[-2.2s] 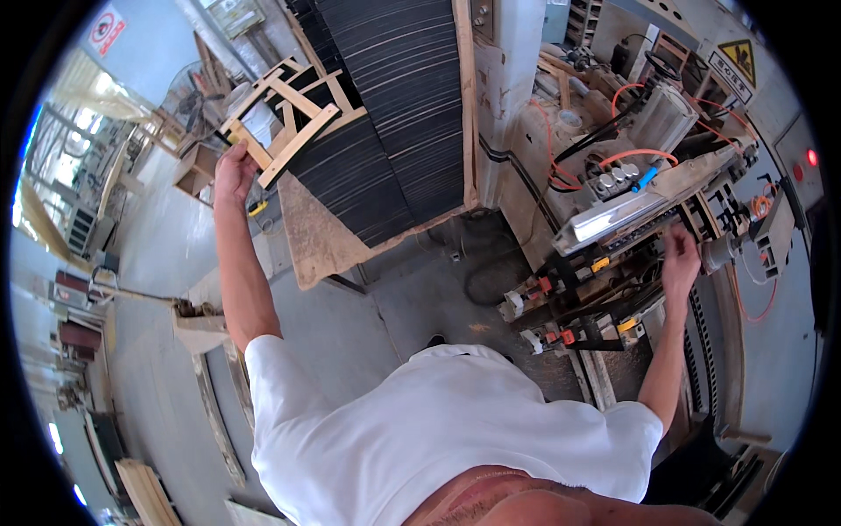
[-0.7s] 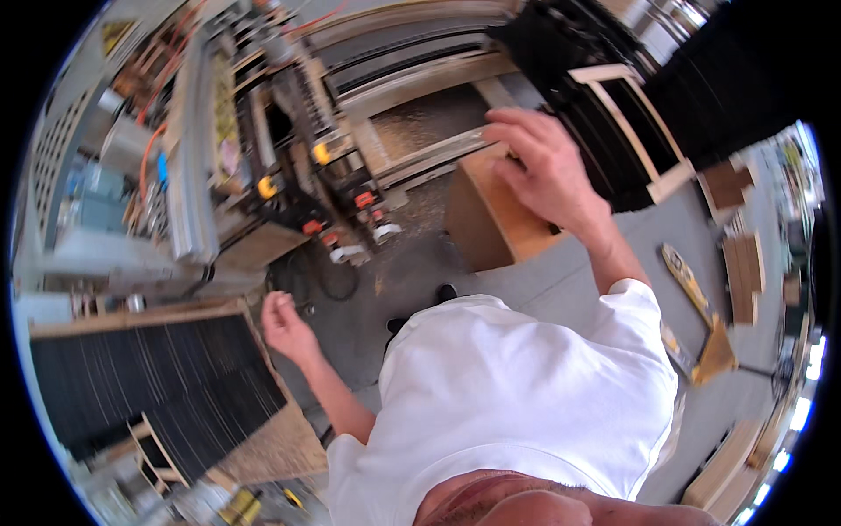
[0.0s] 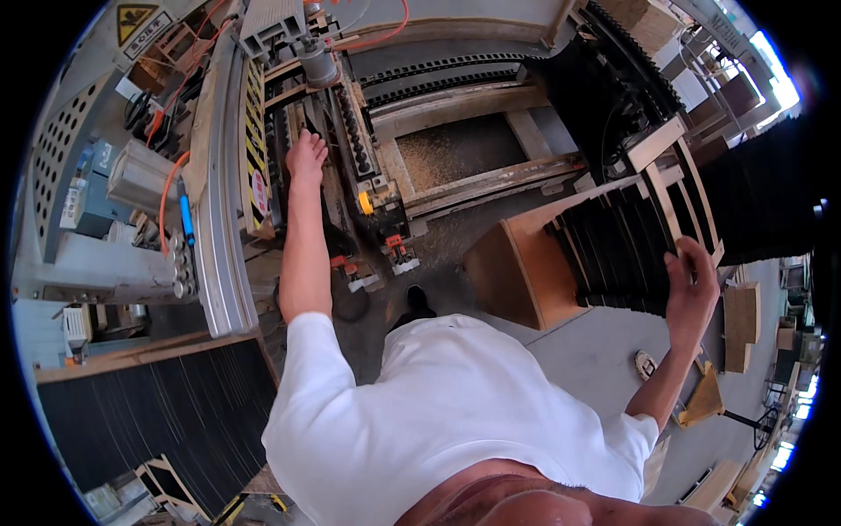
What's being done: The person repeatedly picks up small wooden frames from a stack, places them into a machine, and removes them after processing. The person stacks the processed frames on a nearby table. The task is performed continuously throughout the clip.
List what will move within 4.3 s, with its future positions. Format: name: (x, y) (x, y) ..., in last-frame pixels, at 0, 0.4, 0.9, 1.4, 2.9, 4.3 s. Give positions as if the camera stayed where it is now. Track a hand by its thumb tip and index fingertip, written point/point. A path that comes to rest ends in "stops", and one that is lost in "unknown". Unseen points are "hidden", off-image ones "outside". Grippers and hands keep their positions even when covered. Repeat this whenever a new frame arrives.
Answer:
small wooden frame: (292, 79) (301, 88) (325, 127) (314, 160) (320, 303) (266, 402)
small wooden frame: (675, 195) (535, 162) (348, 114) (311, 122) (291, 78) (289, 70)
left hand: (308, 130)/(311, 134) (287, 97)/(296, 106) (324, 155)/(326, 150) (320, 179)/(319, 172) (316, 339)/(315, 331) (305, 422)/(293, 416)
right hand: (672, 259)/(682, 243) (554, 240)/(558, 221) (379, 150)/(374, 141) (333, 146)/(327, 138) (303, 89)/(298, 89) (299, 87)/(293, 85)

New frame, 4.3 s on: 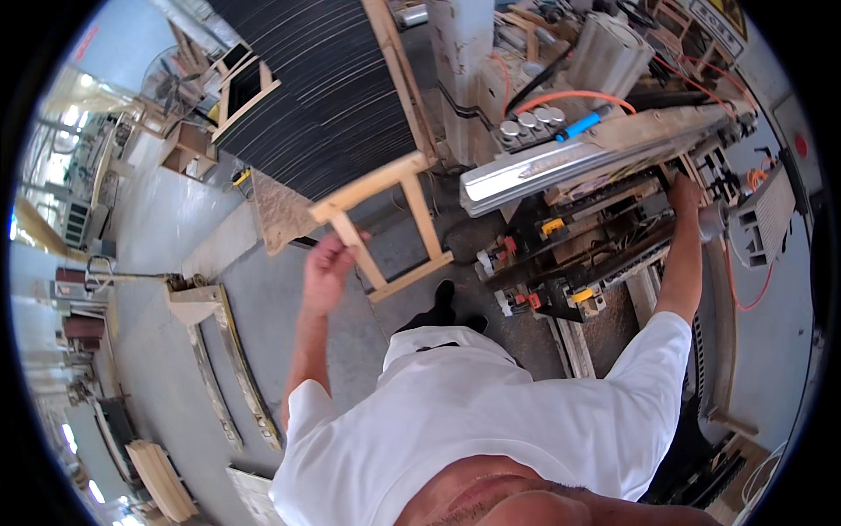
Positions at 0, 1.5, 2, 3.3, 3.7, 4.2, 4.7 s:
small wooden frame: (384, 226) (241, 82) (234, 92) stops
small wooden frame: (694, 181) (684, 199) (684, 199) (675, 195) (650, 232) (615, 241) (545, 289)
small wooden frame: outside outside outside (635, 429) (664, 274) (658, 226) (666, 196)
left hand: (355, 251)/(360, 236) (258, 98)/(260, 79) (266, 91)/(257, 67) (669, 189)/(660, 192) (620, 238)/(626, 235) (589, 246)/(594, 240) (496, 295)/(503, 285)
right hand: (676, 190)/(678, 183) (509, 353)/(514, 351) (557, 513)/(569, 518) (594, 447)/(612, 441) (642, 286)/(648, 277) (638, 235)/(646, 227) (649, 201)/(652, 194)

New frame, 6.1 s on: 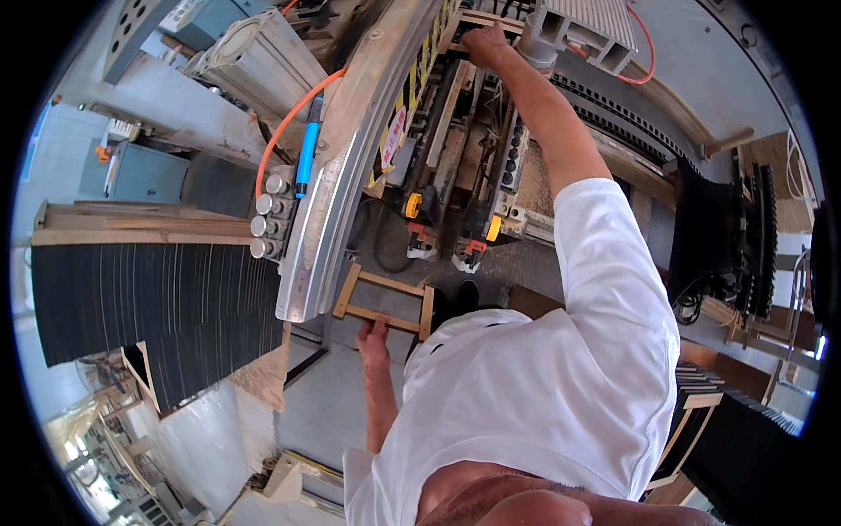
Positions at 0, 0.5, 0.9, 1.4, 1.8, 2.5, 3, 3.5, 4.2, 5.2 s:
small wooden frame: (385, 300) (378, 314) (339, 336) (165, 419) (137, 328) (134, 370) stops
small wooden frame: (486, 36) (487, 29) (485, 29) (488, 40) (488, 40) (488, 40) (488, 40) (488, 40) (493, 54) (478, 192)
small wooden frame: (686, 437) (686, 437) (686, 437) (686, 437) (686, 437) (686, 437) (683, 432) (706, 410) (640, 276) (487, 100)
left hand: (380, 317)/(379, 312) (378, 333)/(377, 327) (346, 367)/(339, 355) (174, 454)/(170, 441) (131, 361)/(135, 355) (325, 349)/(337, 339) (454, 305)/(461, 296) (477, 138)/(483, 137) (476, 54)/(478, 60) (449, 209)/(452, 197)
right hand: (476, 51)/(467, 46) (471, 51)/(463, 46) (478, 48)/(473, 41) (449, 89)/(452, 78) (431, 269)/(429, 260) (532, 365)/(540, 353) (659, 447)/(666, 448) (667, 455)/(679, 450) (618, 335)/(626, 322) (488, 131)/(484, 119)

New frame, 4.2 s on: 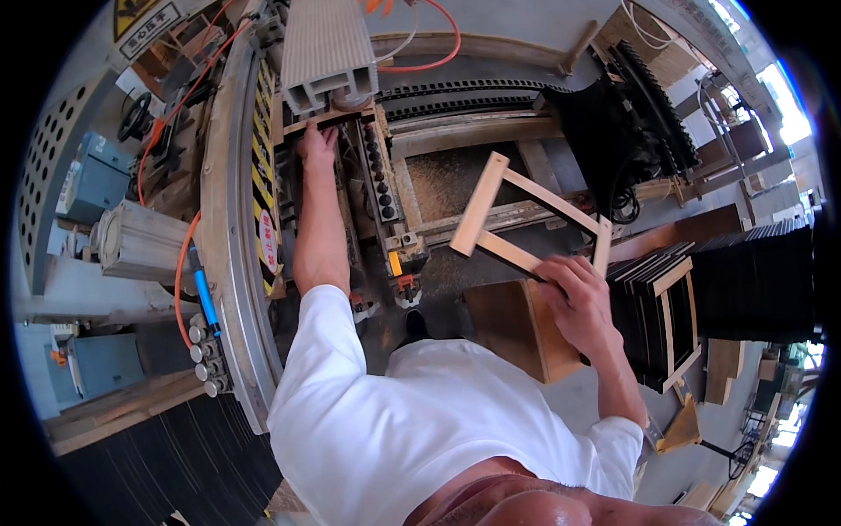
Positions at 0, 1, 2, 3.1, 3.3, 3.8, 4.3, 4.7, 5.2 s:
small wooden frame: (322, 110) (358, 244) (341, 365) (346, 361) (351, 369) (338, 395) outside (178, 517) outside
small wooden frame: (532, 226) (329, 159) (309, 99) (315, 92) (303, 100) (309, 90) (293, 96) (318, 98) (318, 98)
left hand: (309, 119)/(315, 122) (350, 271)/(348, 258) (340, 393)/(337, 382) (349, 380)/(347, 374) (355, 388)/(352, 382) (350, 416)/(344, 409) outside outside outside
right hand: (546, 286)/(545, 272) (347, 184)/(337, 176) (315, 116)/(310, 117) (313, 108)/(312, 112) (302, 117)/(298, 122) (307, 114)/(297, 116) (277, 133)/(269, 125) (343, 334)/(333, 325) (404, 362)/(395, 356)

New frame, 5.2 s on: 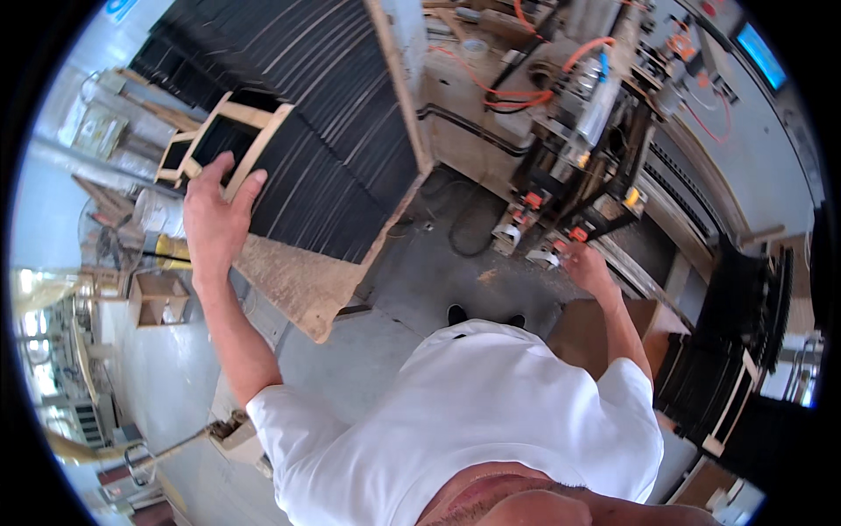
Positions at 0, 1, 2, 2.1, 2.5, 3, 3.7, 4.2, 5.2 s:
small wooden frame: (234, 142) hidden (291, 103) stops
small wooden frame: (644, 92) (644, 92) (644, 92) (636, 83) (627, 91) (636, 122) (601, 204) (538, 216) (526, 228)
small wooden frame: (733, 401) (730, 402) (732, 288) (715, 276) (702, 217) (637, 124) (627, 101) (629, 77) (619, 72)
left hand: (253, 174)/(224, 155) (564, 193)/(562, 184) (623, 95)/(615, 104) (620, 84)/(610, 95) (613, 94)/(608, 102) (614, 146)/(615, 139) (563, 228)/(565, 219) (505, 234)/(504, 230) (509, 241)/(505, 242)
right hand: (567, 262)/(565, 252) (726, 371)/(734, 375) (718, 307)/(727, 297) (703, 293)/(711, 282) (690, 231)/(694, 222) (626, 144)/(627, 133) (620, 116)/(619, 107) (623, 88)/(621, 84) (612, 80)/(607, 78)

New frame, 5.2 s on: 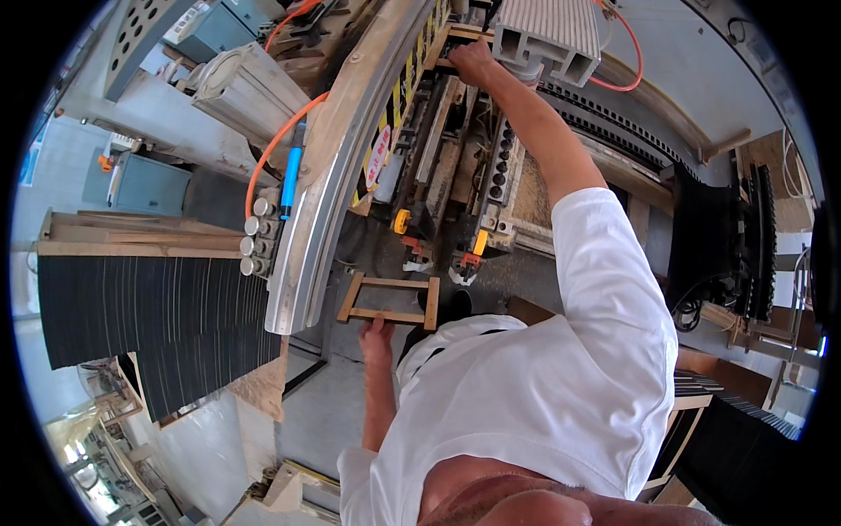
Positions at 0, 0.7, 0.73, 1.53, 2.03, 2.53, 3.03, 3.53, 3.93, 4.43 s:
small wooden frame: (389, 300) (350, 336) (342, 336) (132, 360) (124, 376) (128, 371) (129, 371) (125, 368) (125, 368) hidden
small wooden frame: (467, 50) (476, 41) (483, 43) (472, 59) (472, 59) (472, 59) (472, 59) (472, 59) (472, 59) (474, 66)
small wooden frame: (679, 441) (679, 441) (679, 441) (679, 441) (679, 441) (679, 441) (679, 441) (679, 441) (672, 436) (642, 326)
left hand: (379, 315)/(381, 311) (346, 357)/(345, 347) (339, 361)/(339, 351) (125, 391)/(126, 385) (132, 375)/(121, 365) (141, 361)/(130, 352) (140, 353)/(121, 346) (396, 300)/(398, 283) (465, 100)/(468, 108) (468, 66)/(467, 75)
right hand: (461, 63)/(455, 63) (468, 69)/(462, 60) (471, 66)/(466, 57) (407, 204)/(405, 191) (415, 295)/(414, 284) (474, 339)/(473, 330) (567, 390)/(570, 381) (643, 436)/(658, 432) (651, 451)/(659, 449) (608, 383)/(616, 377)

